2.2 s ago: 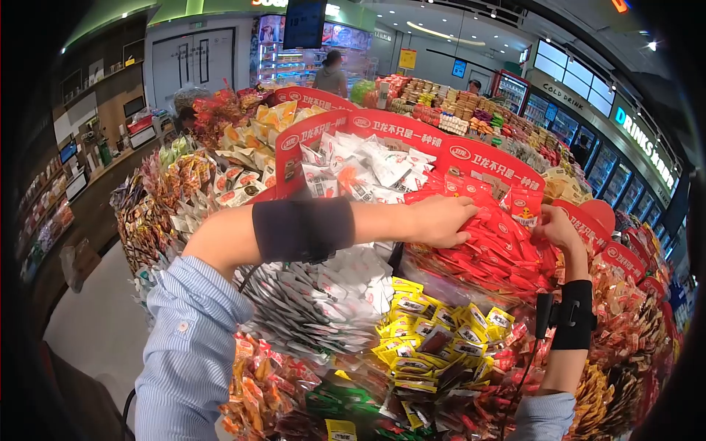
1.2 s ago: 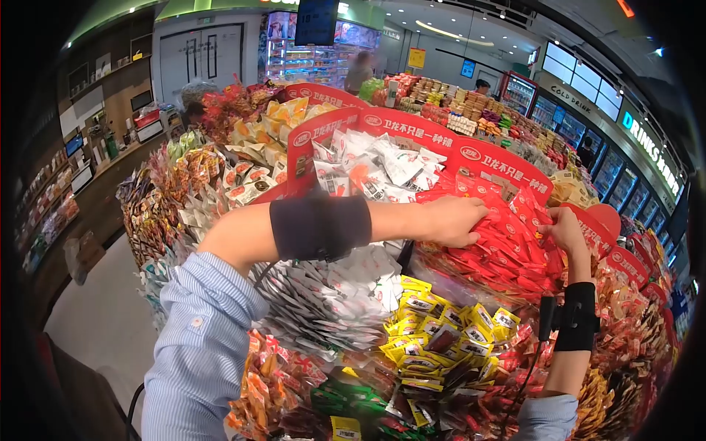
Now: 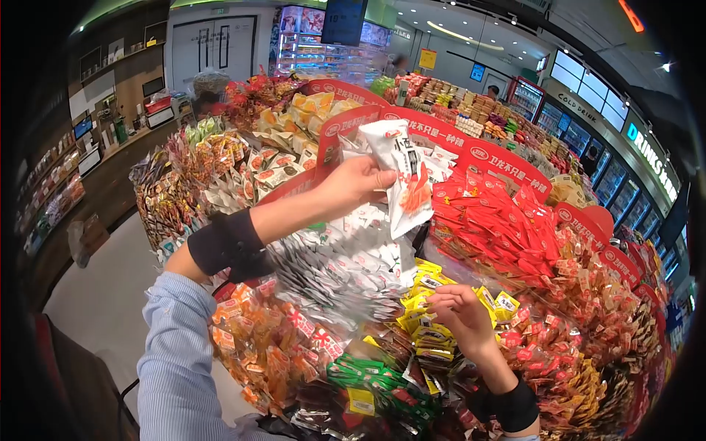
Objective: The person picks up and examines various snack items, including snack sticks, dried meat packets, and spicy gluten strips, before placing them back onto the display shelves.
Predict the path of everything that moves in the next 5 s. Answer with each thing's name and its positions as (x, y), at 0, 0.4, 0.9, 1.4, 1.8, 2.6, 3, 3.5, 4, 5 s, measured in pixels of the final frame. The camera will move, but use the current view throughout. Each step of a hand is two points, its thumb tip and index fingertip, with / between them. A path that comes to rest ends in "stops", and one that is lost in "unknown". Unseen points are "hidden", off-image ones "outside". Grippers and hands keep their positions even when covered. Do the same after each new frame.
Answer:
white spicy gluten strip packet: (402, 176) (371, 304) (329, 316) (306, 320) (310, 336) (290, 329) (276, 301) (302, 264) (429, 165) (421, 169)
left hand: (394, 175)/(405, 169) (356, 301)/(374, 297) (318, 305)/(332, 293) (291, 297)/(304, 293) (281, 299)/(298, 304) (258, 293)/(281, 295) (256, 293)/(271, 282) (284, 260)/(300, 249) (347, 145)/(351, 133) (383, 87)/(382, 85)
right hand: (436, 311)/(439, 289) (362, 327)/(356, 316) (315, 339)/(319, 329) (298, 337)/(302, 327) (308, 355)/(307, 343) (304, 342)/(289, 346) (288, 314)/(285, 311) (319, 261)/(328, 253) (465, 167)/(467, 168) (444, 162)/(441, 158)

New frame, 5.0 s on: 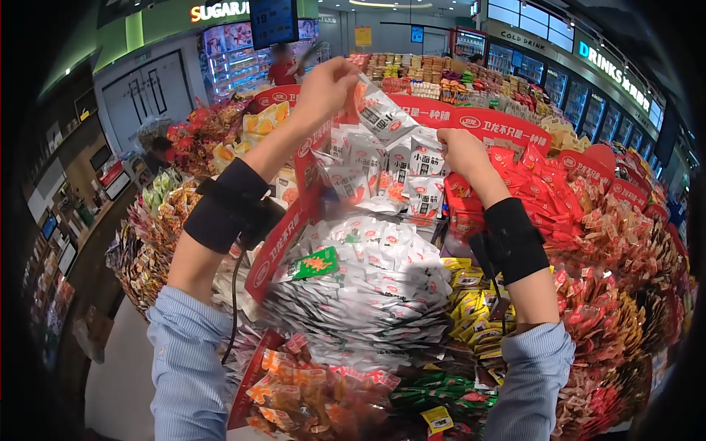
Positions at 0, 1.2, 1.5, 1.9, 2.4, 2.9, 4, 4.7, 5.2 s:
white spicy gluten strip packet: (382, 112) (391, 152) (405, 132) (404, 129) (393, 158) (389, 187) (385, 195) (393, 188) (393, 188)
white spicy gluten strip packet: (346, 185) (346, 185) (346, 185) (346, 185) (355, 188) (314, 159) (337, 177) stops
left hand: (355, 78)/(352, 77) (380, 185)/(380, 178) (374, 178)/(373, 170) (369, 215)/(384, 195) (338, 182)/(349, 170) (296, 147)/(297, 140) (333, 156)/(339, 151) stops
right hand: (448, 148)/(443, 144) (423, 110)/(409, 117) (445, 97)/(433, 103) (430, 107)/(422, 108) (403, 136)/(402, 124) (393, 168)/(394, 162) (376, 170)/(377, 157) (347, 203)/(341, 194) (350, 202)/(343, 195)

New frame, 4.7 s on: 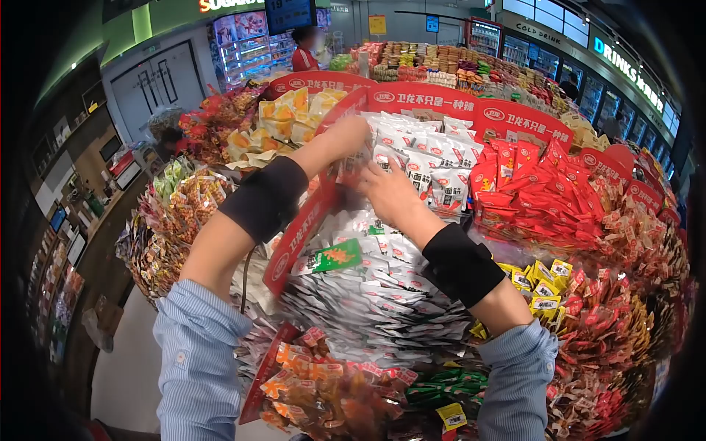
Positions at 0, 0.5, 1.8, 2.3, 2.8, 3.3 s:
green and white konjac snack packet: (332, 257) (332, 257) (340, 259) (330, 257) (337, 437) (357, 435)
left hand: (358, 143)/(361, 141) (355, 141)/(361, 137) (329, 285)/(330, 259) (307, 266)/(313, 256) (309, 440)/outside outside/(328, 439)
right hand: (371, 194)/(365, 184) (374, 192)/(366, 185) (444, 302)/(437, 285) (442, 387)/(436, 378) (415, 425)/(402, 426) (416, 422)/(400, 414)

